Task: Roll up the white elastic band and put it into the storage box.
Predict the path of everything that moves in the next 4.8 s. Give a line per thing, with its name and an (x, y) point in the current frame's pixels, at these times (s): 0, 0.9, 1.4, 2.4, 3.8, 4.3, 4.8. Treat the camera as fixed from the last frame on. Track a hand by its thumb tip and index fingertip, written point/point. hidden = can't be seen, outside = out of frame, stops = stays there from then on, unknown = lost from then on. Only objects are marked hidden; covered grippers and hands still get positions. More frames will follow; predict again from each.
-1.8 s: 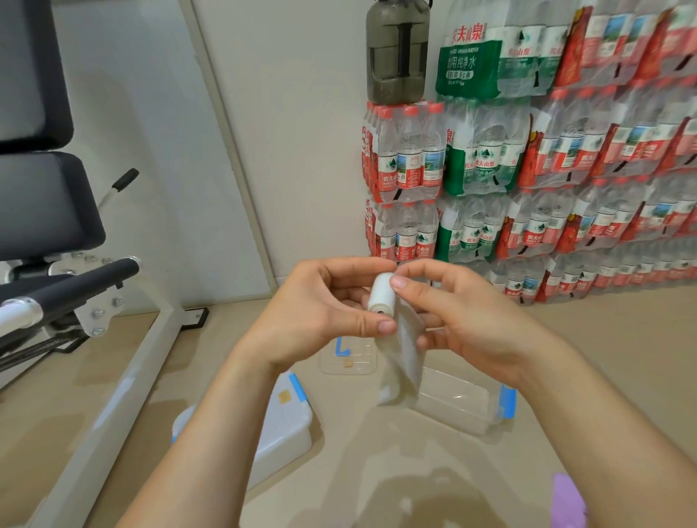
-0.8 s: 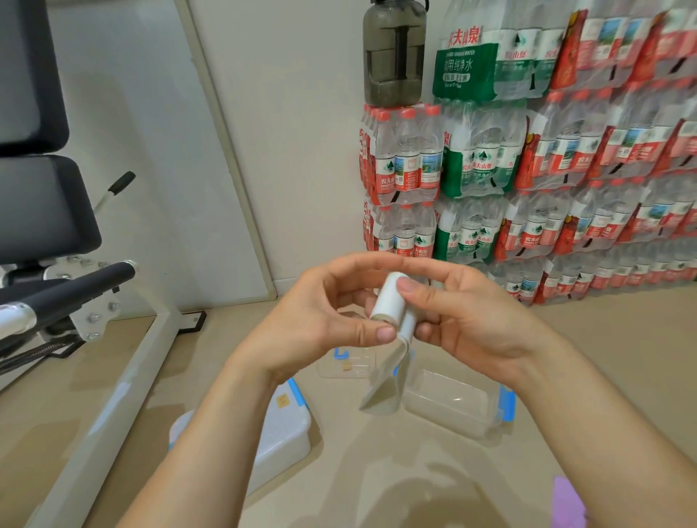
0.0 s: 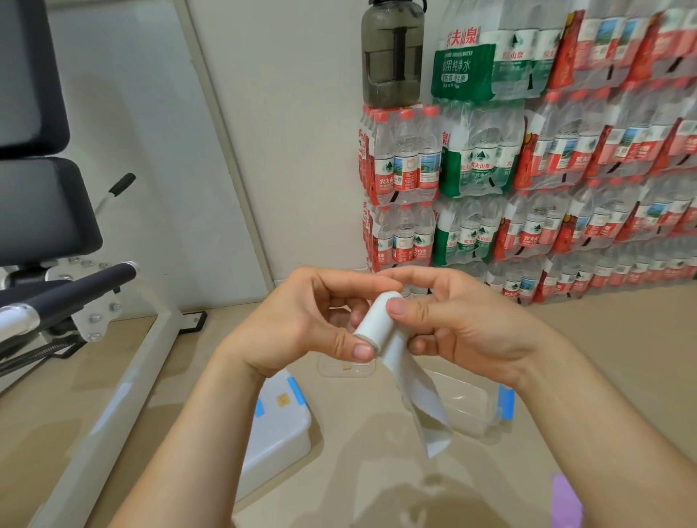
white elastic band: (386, 331) (381, 306) (375, 298) (382, 312) (400, 303) (390, 315) (395, 308)
left hand: (377, 364)/(407, 290) (380, 300)/(376, 275) (372, 277)/(374, 269) (389, 294)/(387, 279) (387, 281)/(392, 277) (389, 303)/(384, 279) (391, 289)/(394, 299)
right hand: (384, 309)/(363, 284) (383, 296)/(381, 276) (385, 288)/(378, 268) (387, 287)/(377, 283) (399, 294)/(395, 274) (385, 300)/(384, 299) (391, 318)/(389, 294)

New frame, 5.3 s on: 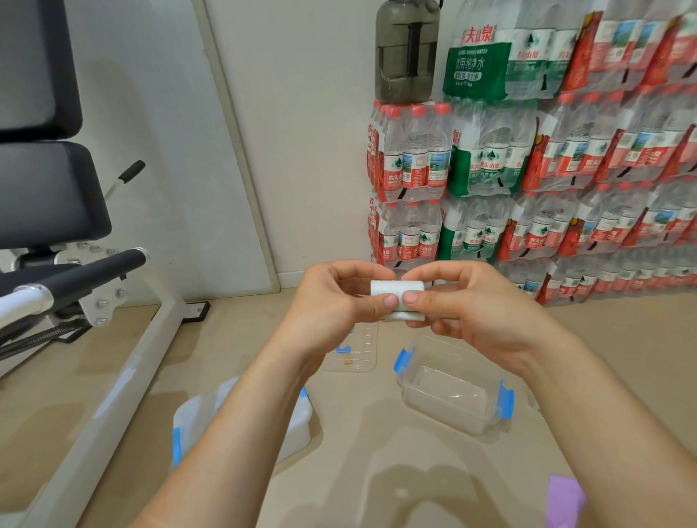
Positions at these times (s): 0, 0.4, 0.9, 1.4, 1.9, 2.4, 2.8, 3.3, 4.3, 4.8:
white elastic band: (397, 297) (390, 272) (391, 275) (411, 319) (404, 304) (415, 286) (434, 284) (517, 276) (449, 343) (428, 370)
left hand: (398, 301)/(396, 280) (395, 297)/(386, 269) (408, 293)/(376, 282) (436, 337)/(438, 270) (426, 332)/(423, 267) (435, 315)/(429, 248) (424, 279)/(429, 240) (505, 301)/(522, 260) (415, 353)/(420, 339) (409, 407)/(404, 382)
right hand: (402, 301)/(398, 288) (397, 281)/(398, 257) (387, 288)/(402, 246) (408, 302)/(418, 256) (421, 300)/(408, 268) (411, 303)/(433, 254) (426, 303)/(424, 277) (504, 288)/(500, 260) (450, 353)/(456, 340) (437, 375)/(429, 366)

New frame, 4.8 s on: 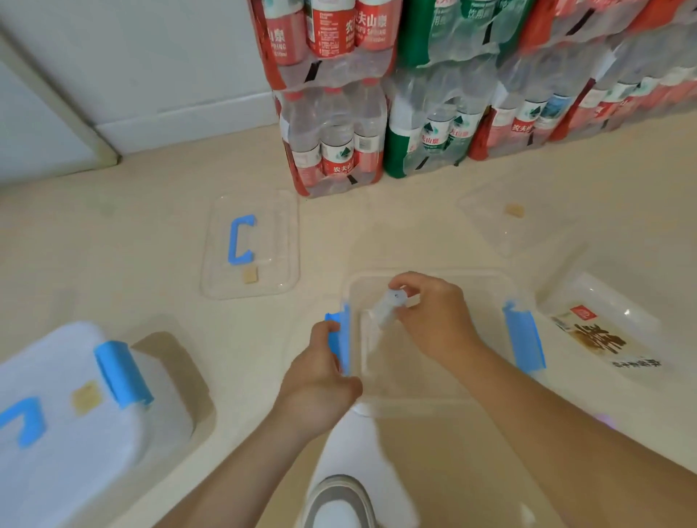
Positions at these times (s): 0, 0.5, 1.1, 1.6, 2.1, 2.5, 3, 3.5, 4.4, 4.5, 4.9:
white elastic band: (388, 305) (362, 322) (359, 323) (359, 321) stops
clear lid with blue handle: (251, 243) (251, 243) (251, 243) (251, 243) (251, 243) (251, 243) (178, 230) (387, 207) (435, 341) stops
left hand: (353, 383)/(343, 328) (360, 395)/(344, 340) (361, 392)/(354, 348) (346, 348)/(353, 355) (282, 328)/(286, 305) (261, 319)/(265, 293) (32, 193)/(14, 105) unknown
right hand: (403, 307)/(388, 292) (383, 331)/(368, 316) (366, 317)/(361, 320) (366, 316)/(359, 312) (352, 270)/(341, 263) (313, 300)/(303, 282) (290, 233)/(319, 179) outside/(652, 92) (530, 329)/(527, 318) (522, 331)/(521, 321) (503, 341)/(514, 326)

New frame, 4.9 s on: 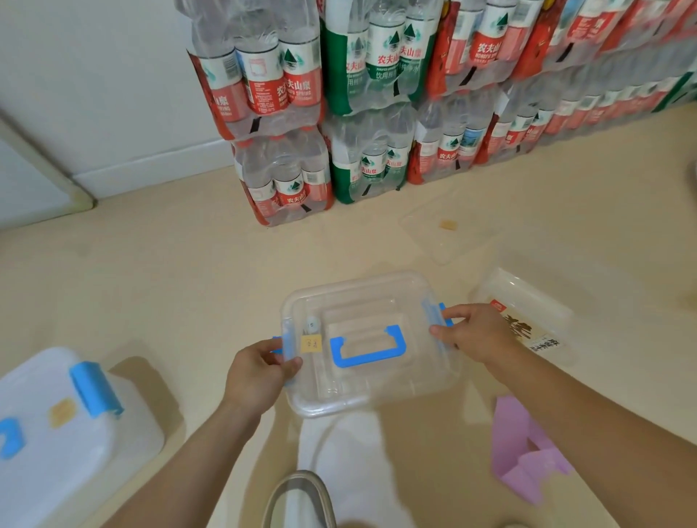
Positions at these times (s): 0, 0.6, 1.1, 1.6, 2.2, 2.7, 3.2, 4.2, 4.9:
white elastic band: (313, 326) (313, 326) (313, 326) (313, 326) (313, 326) (313, 326) (313, 326) (351, 270) outside
clear lid with blue handle: (368, 342) (368, 342) (369, 340) (366, 339) (367, 335) (306, 289) (181, 314) stops
left hand: (299, 362)/(291, 344) (293, 360)/(296, 363) (295, 359)/(300, 358) (274, 356)/(266, 324) (304, 373)/(278, 332) (217, 349)/(203, 328) (259, 339)/(269, 318) (341, 271)/(339, 252) outside
right hand: (424, 332)/(435, 320) (432, 329)/(437, 332) (431, 325)/(435, 325) (438, 324)/(442, 298) (432, 321)/(419, 308) (422, 258)/(419, 246) (335, 312)/(328, 288) (357, 272)/(334, 248) outside

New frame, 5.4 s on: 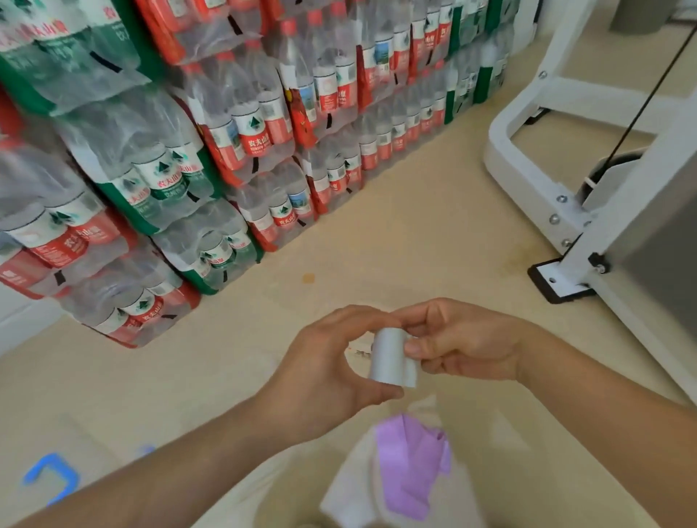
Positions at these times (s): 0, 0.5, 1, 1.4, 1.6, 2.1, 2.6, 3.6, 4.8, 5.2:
white elastic band: (393, 357) (412, 324) (397, 340) (374, 347) stops
flat clear lid with yellow sticker: (308, 279) (308, 279) (308, 279) (308, 279) (308, 279) (308, 279) (308, 279) (373, 270) (416, 350) (417, 350)
left hand: (407, 393)/(405, 320) (339, 325)/(341, 309) (358, 356)/(363, 333) (358, 352)/(346, 317) (358, 353)/(347, 317) (352, 337)/(344, 313) (312, 333)/(316, 321) (276, 258)/(289, 247) (351, 316)/(351, 314) (349, 320)/(349, 315)
right hand: (400, 354)/(368, 335) (410, 329)/(408, 311) (398, 346)/(391, 333) (376, 352)/(370, 344) (379, 347)/(369, 343) (379, 335)/(378, 334) (377, 308)/(367, 310) (417, 247)/(424, 222) (471, 342)/(470, 340) (471, 346)/(472, 345)

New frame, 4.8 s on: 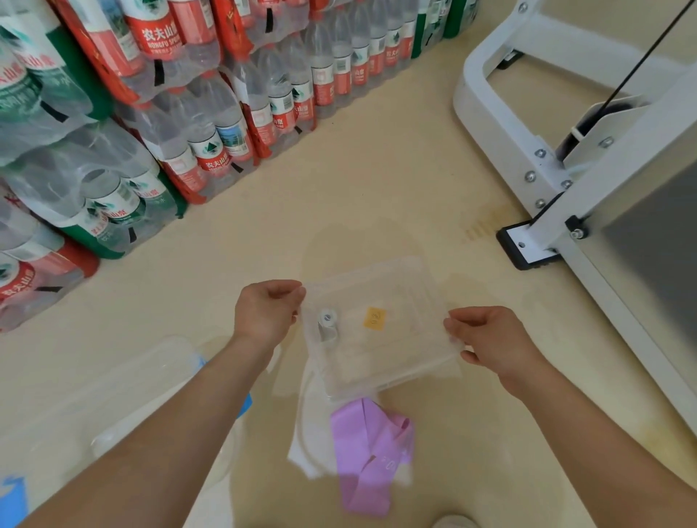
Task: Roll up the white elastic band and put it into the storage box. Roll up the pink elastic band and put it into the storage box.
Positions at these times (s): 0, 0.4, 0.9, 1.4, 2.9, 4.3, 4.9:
left hand: (300, 290)/(301, 287) (298, 294)/(299, 287) (337, 376)/(321, 366) (336, 378)/(323, 370) (287, 412)/(306, 410) unknown
right hand: (445, 319)/(442, 316) (444, 324)/(444, 322) (422, 259)/(422, 275) (411, 264)/(422, 270) (479, 366)/(470, 371) unknown

